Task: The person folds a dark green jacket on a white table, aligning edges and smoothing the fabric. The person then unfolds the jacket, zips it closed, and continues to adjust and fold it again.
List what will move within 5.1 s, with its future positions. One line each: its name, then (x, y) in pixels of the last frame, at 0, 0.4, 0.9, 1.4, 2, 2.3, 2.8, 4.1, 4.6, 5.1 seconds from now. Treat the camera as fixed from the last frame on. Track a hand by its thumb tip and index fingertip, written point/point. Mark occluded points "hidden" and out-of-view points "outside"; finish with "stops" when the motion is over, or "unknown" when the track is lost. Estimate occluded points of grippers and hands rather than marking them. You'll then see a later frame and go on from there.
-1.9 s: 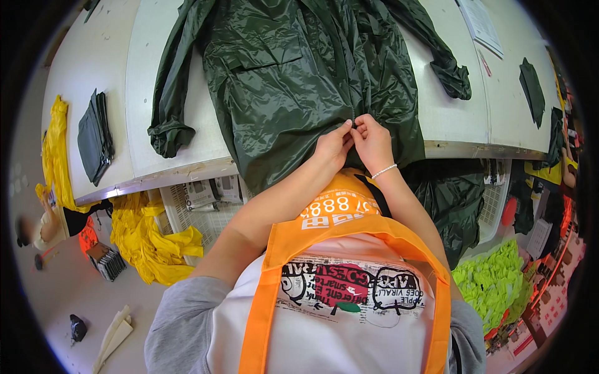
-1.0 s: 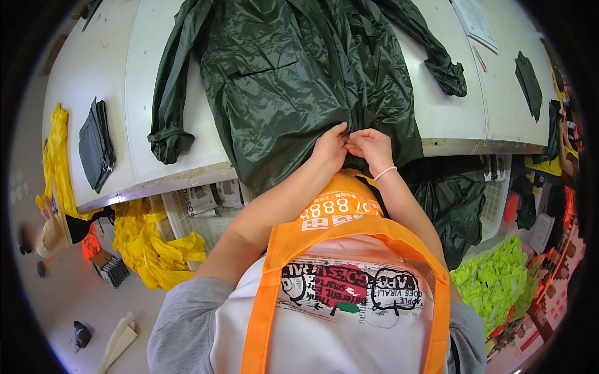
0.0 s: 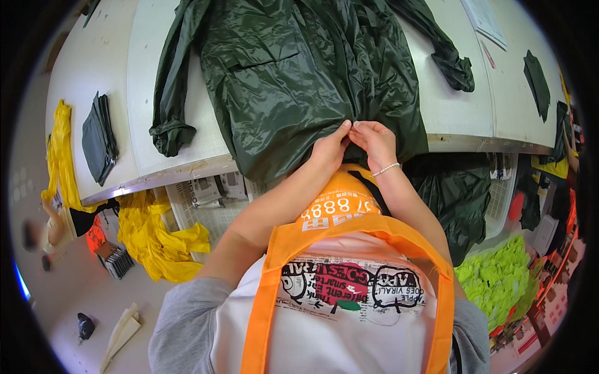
dark green jacket: (314, 65) (304, 50) (305, 57) (308, 55) (315, 56) (307, 39) (311, 33) (300, 22) (304, 19) (301, 15)
left hand: (346, 122)/(349, 124) (340, 142)/(344, 144) (353, 185)/(352, 190) (220, 116)/(215, 134) (168, 117)/(171, 125) (152, 77)/(162, 92) outside unknown
right hand: (356, 124)/(356, 125) (353, 130)/(350, 126) outside (405, 83)/(401, 85) (451, 93)/(453, 93) (447, 46)/(448, 50) outside outside outside outside

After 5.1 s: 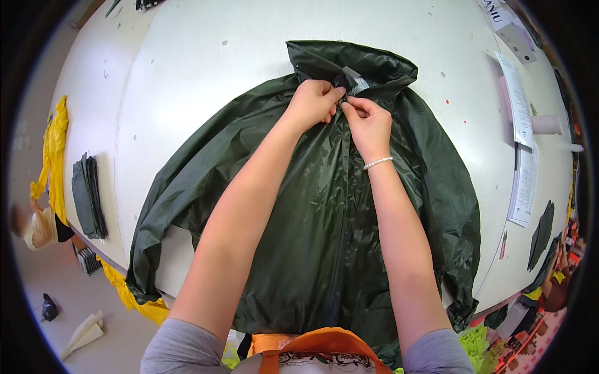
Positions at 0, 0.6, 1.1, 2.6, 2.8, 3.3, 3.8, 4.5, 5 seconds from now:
dark green jacket: (328, 196) (326, 210) (326, 219) (333, 234) (339, 243) (341, 237) (340, 226) (342, 232) (329, 235)
left hand: (344, 90)/(335, 105) (343, 87)/(332, 92) (336, 192)/(323, 201) (231, 275)/(212, 259) (236, 260)/(210, 244) (278, 274)/(262, 254) (344, 241)/(315, 235) (332, 242)/(309, 243) (336, 236)/(314, 244)
right hand: (342, 103)/(347, 99) (344, 102)/(353, 94) (343, 203)/(345, 197) (420, 281)/(440, 269) (431, 267)/(452, 257) (430, 298)/(426, 293) (352, 274)/(364, 272) (409, 300)/(411, 285) (341, 260)/(347, 252)

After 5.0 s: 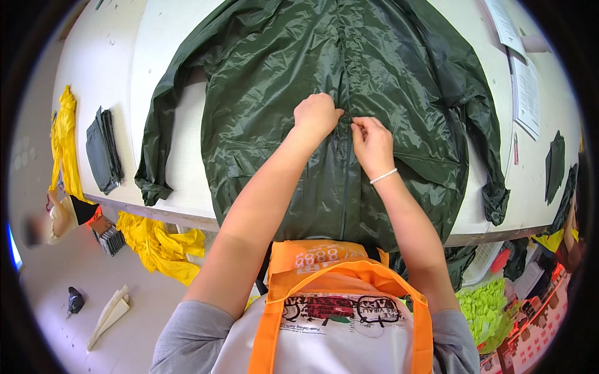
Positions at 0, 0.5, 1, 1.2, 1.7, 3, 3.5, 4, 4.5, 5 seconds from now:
dark green jacket: (335, 108) (332, 108) (335, 125) (335, 131) (341, 119) (337, 128) (339, 136) (343, 144) (361, 122) (339, 139)
small pink thread snips: (516, 151) (516, 151) (516, 151) (516, 151) (516, 151) (516, 151) (516, 151) (516, 151) (516, 151) (509, 128)
left hand: (343, 111)/(323, 122) (339, 107)/(331, 118) (312, 193)/(309, 170) (301, 215)/(286, 190) (342, 148)/(322, 146) (316, 144)/(319, 147) (343, 234)/(329, 233) (338, 232)/(330, 236) (326, 213)/(328, 190) (337, 238)/(336, 213)
right hand: (350, 128)/(355, 121) (336, 124)/(342, 122) (365, 189)/(376, 167) (380, 214)/(398, 195) (359, 153)/(365, 146) (336, 149)/(344, 147) (351, 235)/(360, 231) (337, 239)/(344, 235) (381, 228)/(384, 221) (509, 133)/(511, 132)

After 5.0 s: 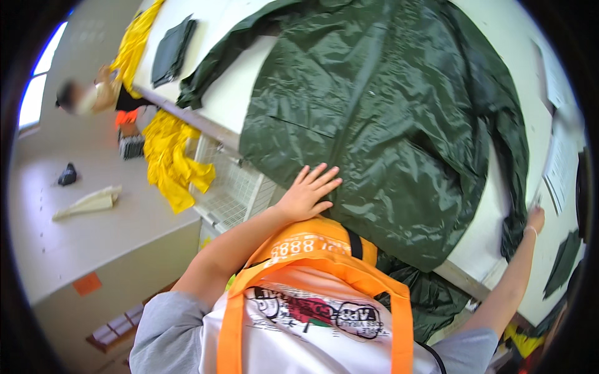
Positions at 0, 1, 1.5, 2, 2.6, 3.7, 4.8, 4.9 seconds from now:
dark green jacket: (370, 112) (348, 87) (349, 84) (360, 91) (333, 83) (300, 115) (322, 91) (323, 90)
small pink thread snips: (537, 202) (339, 139) (338, 148) (370, 106) (360, 121) (310, 155) (331, 139) (326, 135)
left hand: (329, 206)/(339, 179) (273, 110)/(275, 102) (275, 123)/(283, 101) (289, 90)/(283, 88) (198, 84)/(195, 93) (250, 154)/(258, 107) (284, 117)/(290, 111) (287, 116)/(293, 110)
right hand: (536, 207)/(538, 208) (327, 139)/(337, 127) (340, 145)/(337, 132) (350, 99)/(367, 112) (347, 114)/(348, 120) (278, 152)/(287, 150) (305, 132)/(320, 126) (302, 132)/(315, 126)

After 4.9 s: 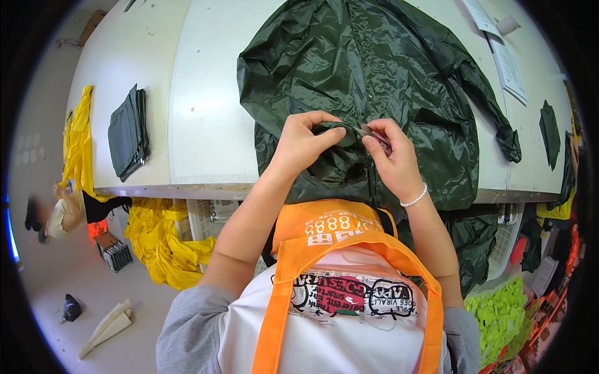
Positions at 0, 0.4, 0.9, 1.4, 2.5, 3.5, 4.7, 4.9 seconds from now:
dark green jacket: (365, 98) (364, 98) (364, 98) (364, 101) (364, 102) (362, 84) stops
small pink thread snips: (376, 137) (368, 130) (361, 133) (372, 125) (367, 142) (378, 118) (392, 165) (378, 153)
left hand: (340, 132)/(338, 126) (342, 129)/(340, 125) (340, 135)/(337, 130) (334, 135)/(329, 107) (330, 137)/(329, 114) (320, 141)/(306, 103) (303, 147)/(300, 146) (304, 157)/(298, 159)
right hand: (364, 139)/(370, 131) (359, 133)/(364, 124) (355, 137)/(361, 129) (347, 137)/(347, 128) (357, 148)/(360, 138) (355, 123)/(368, 121) (374, 165)/(387, 160) (368, 163)/(376, 152)

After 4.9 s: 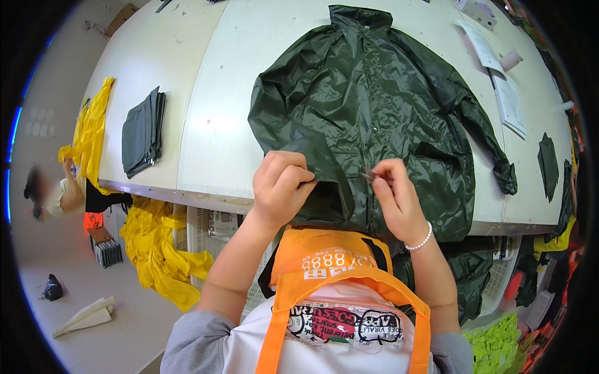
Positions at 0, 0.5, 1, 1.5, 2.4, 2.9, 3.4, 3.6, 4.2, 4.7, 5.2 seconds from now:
dark green jacket: (367, 120) (365, 126) (363, 132) (365, 140) (391, 135) (389, 130) (394, 122) (397, 123) (392, 127) (393, 126) (399, 126)
small pink thread snips: (376, 177) (345, 186) (334, 186) (426, 198) (457, 171) (461, 160) (468, 158) (475, 157) (464, 154) (472, 150) (470, 159)
left hand: (310, 175)/(305, 175) (311, 187)/(304, 185) (295, 188)/(289, 185) (186, 198)/(182, 178) (410, 165)/(406, 135) (440, 165)/(447, 158) (449, 165)/(457, 155) (451, 156)/(452, 153) (452, 151)/(445, 154) (454, 148)/(453, 152) (455, 158)/(456, 154)
right hand: (366, 185)/(374, 176) (338, 191)/(346, 180) (324, 192)/(331, 184) (425, 199)/(424, 190) (451, 171)/(453, 161) (453, 161)/(452, 169) (458, 158)/(459, 163) (465, 157)/(465, 161) (457, 155)/(456, 157) (472, 152)/(468, 152) (469, 163)/(472, 158)

